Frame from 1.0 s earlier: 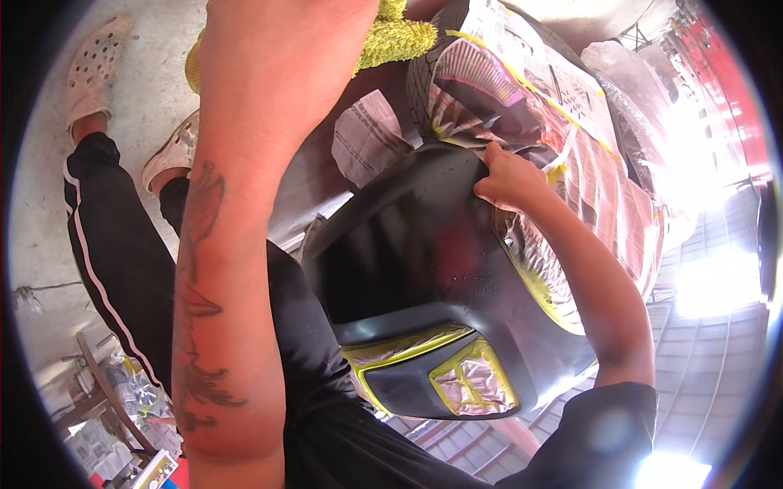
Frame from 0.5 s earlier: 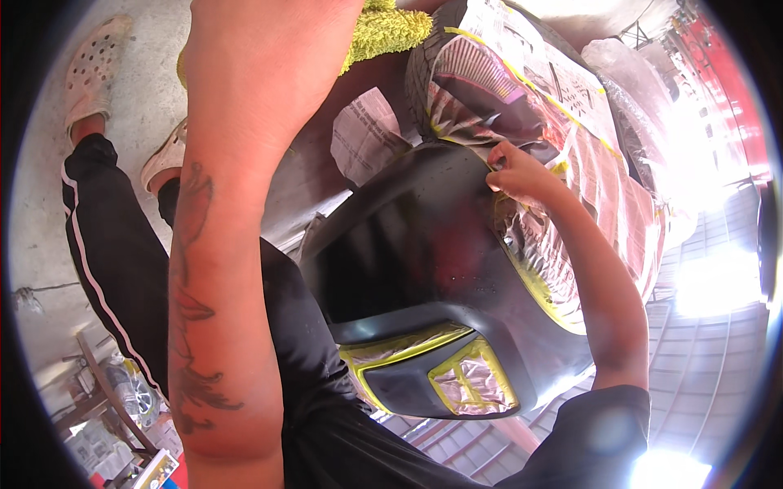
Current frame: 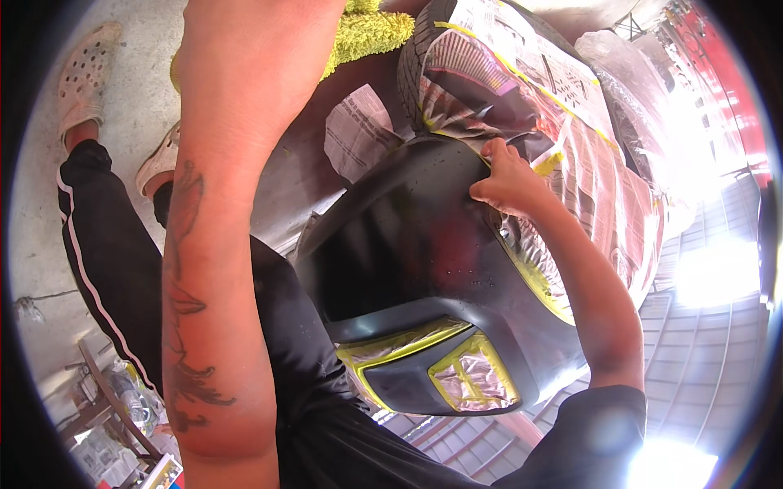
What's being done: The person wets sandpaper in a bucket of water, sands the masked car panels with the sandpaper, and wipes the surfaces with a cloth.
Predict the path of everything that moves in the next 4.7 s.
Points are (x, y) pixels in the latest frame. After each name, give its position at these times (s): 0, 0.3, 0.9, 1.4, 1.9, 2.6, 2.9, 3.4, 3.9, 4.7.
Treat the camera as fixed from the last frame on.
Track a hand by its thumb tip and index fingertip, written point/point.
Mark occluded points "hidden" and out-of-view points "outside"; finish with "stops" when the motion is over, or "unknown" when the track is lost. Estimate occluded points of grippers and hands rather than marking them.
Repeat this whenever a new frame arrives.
yellow cloth: (358, 33) (360, 39) (430, 117) (355, 143) (298, 73) (283, 54) (291, 50) (288, 28) (242, 13) (148, 92)
dark sandpaper sheet: hidden hidden (530, 122) (649, 225) (442, 240) (435, 232) (423, 215) (438, 180) (433, 152) (368, 174)
left hand: outside outside (471, 119)/(470, 96) (440, 204)/(472, 182) (400, 110)/(434, 96) (384, 73)/(419, 60) (392, 66)/(426, 55) (391, 54)/(428, 44) (374, 23)/(420, 9) (214, 83)/(259, 50)
right hand: (476, 187)/(488, 151) (474, 201)/(487, 152) (548, 145)/(566, 114) (629, 228)/(636, 205) (466, 262)/(467, 214) (451, 248)/(464, 204) (439, 223)/(455, 187) (436, 195)/(468, 169) (402, 179)/(432, 140) (372, 168)/(390, 152)

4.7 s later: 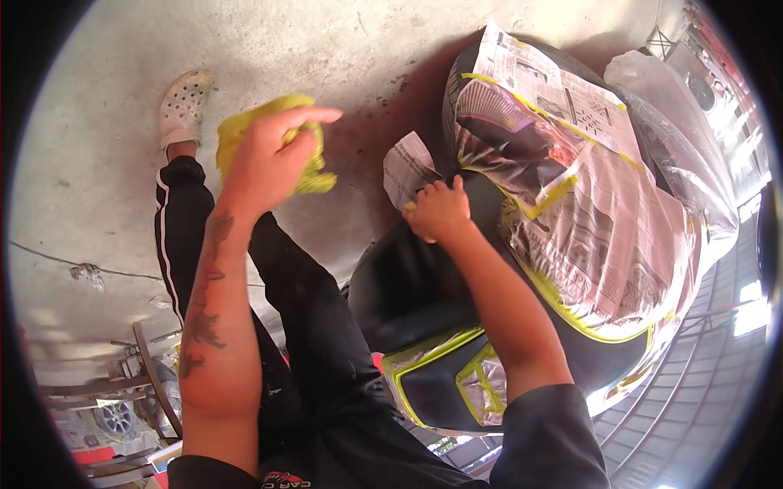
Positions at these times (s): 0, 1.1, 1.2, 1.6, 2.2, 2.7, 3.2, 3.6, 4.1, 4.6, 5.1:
yellow cloth: (263, 132) (276, 353) (280, 363) (238, 372) (271, 382) (226, 397) (213, 361) (218, 377) (230, 399) (247, 414) (250, 415)
dark sandpaper sheet: (418, 205) (475, 278) (508, 305) (394, 267) hidden hidden (366, 266) (379, 249) (399, 222) (355, 297) (363, 299)
left hand: (305, 133)/(330, 115) (251, 324)/(271, 308) (265, 335)/(277, 315) (226, 357)/(227, 324) (247, 376)/(250, 354) (208, 396)/(203, 376) (195, 367)/(190, 346) (202, 386)/(194, 365) (215, 413)/(203, 395) (235, 424)/(225, 415) (241, 421)/(233, 415)
right hand: (421, 200)/(437, 188) (463, 299)/(493, 264) (484, 320)/(517, 289) (393, 272)/(397, 236) (372, 299)/(371, 279) (371, 275)/(373, 251) (367, 266)/(372, 250) (450, 164)/(462, 149) (390, 238)/(394, 209) (356, 310)/(353, 292) (347, 304)/(360, 294)

